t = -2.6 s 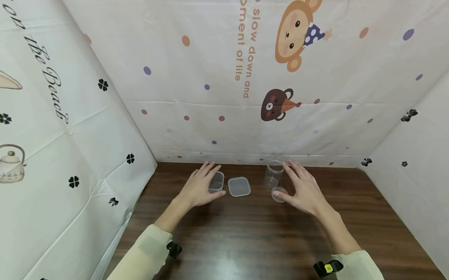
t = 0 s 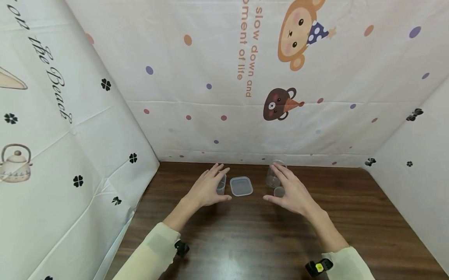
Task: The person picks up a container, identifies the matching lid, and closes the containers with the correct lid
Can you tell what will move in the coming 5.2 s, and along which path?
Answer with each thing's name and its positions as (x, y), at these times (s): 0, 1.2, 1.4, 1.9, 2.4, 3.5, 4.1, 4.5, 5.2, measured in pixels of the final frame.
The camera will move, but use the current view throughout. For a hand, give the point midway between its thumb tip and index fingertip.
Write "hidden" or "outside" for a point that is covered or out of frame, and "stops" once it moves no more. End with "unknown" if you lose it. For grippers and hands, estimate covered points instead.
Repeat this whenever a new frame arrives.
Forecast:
left hand: (231, 184) (238, 186) (239, 185) (241, 187) (243, 185) (242, 185) (240, 187) (239, 189) (239, 191)
right hand: (270, 183) (263, 186) (262, 186) (259, 187) (255, 187) (251, 188) stops

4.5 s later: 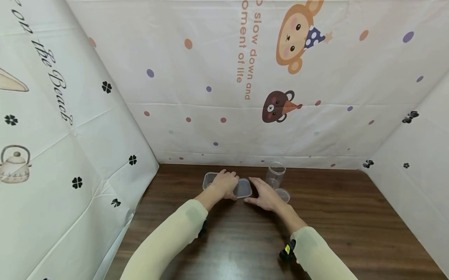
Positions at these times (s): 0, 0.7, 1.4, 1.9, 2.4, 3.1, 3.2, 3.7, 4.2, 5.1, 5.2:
left hand: (239, 190) (238, 192) (238, 193) (240, 191) (241, 188) (241, 185) (241, 184) (240, 183) (238, 181) stops
right hand: (248, 189) (247, 190) (248, 190) (248, 190) (248, 188) (249, 187) (249, 186) (250, 188) (250, 185) (253, 181) (253, 181)

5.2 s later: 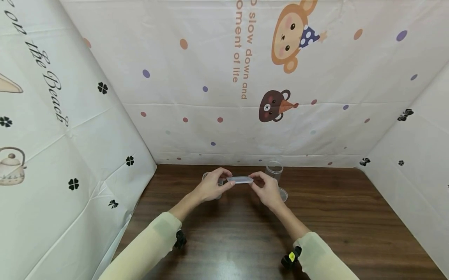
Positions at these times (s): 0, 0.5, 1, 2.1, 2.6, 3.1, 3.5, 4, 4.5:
left hand: (234, 180) (233, 182) (230, 181) (229, 177) (230, 178) (229, 180) (227, 181) stops
right hand: (251, 181) (251, 181) (251, 181) (251, 175) (247, 177) (243, 181) (241, 181) stops

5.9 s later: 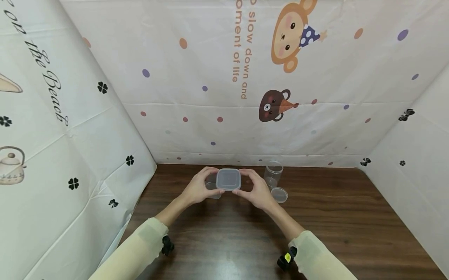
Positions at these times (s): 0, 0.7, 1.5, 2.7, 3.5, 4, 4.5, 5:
square translucent plastic lid: (229, 179) (227, 179) (220, 178) (211, 176) (211, 178) (211, 180) stops
left hand: (223, 182) (221, 182) (215, 181) (206, 178) (206, 180) (206, 182) stops
right hand: (237, 183) (235, 182) (228, 181) (219, 178) (218, 181) (219, 182) stops

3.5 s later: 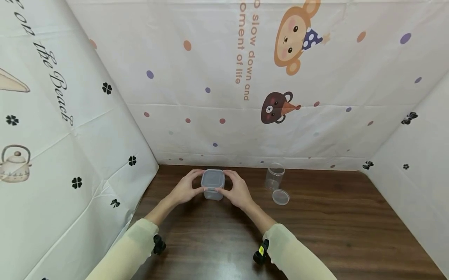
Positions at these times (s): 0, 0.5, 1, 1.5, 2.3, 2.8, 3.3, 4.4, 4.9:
right hand: (220, 182) (221, 184) (221, 185) (221, 186) (221, 186) (221, 186) (221, 186) (229, 188) (237, 193)

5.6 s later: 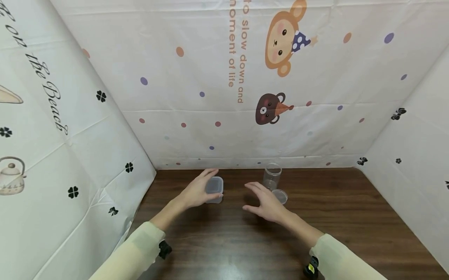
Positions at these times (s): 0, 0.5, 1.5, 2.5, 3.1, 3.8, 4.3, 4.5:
left hand: (222, 183) (228, 181) (238, 181) (249, 188) (261, 194) (270, 199) (275, 202) (275, 201)
right hand: (245, 198) (253, 198) (268, 195) (275, 196) (280, 196) (284, 196) stops

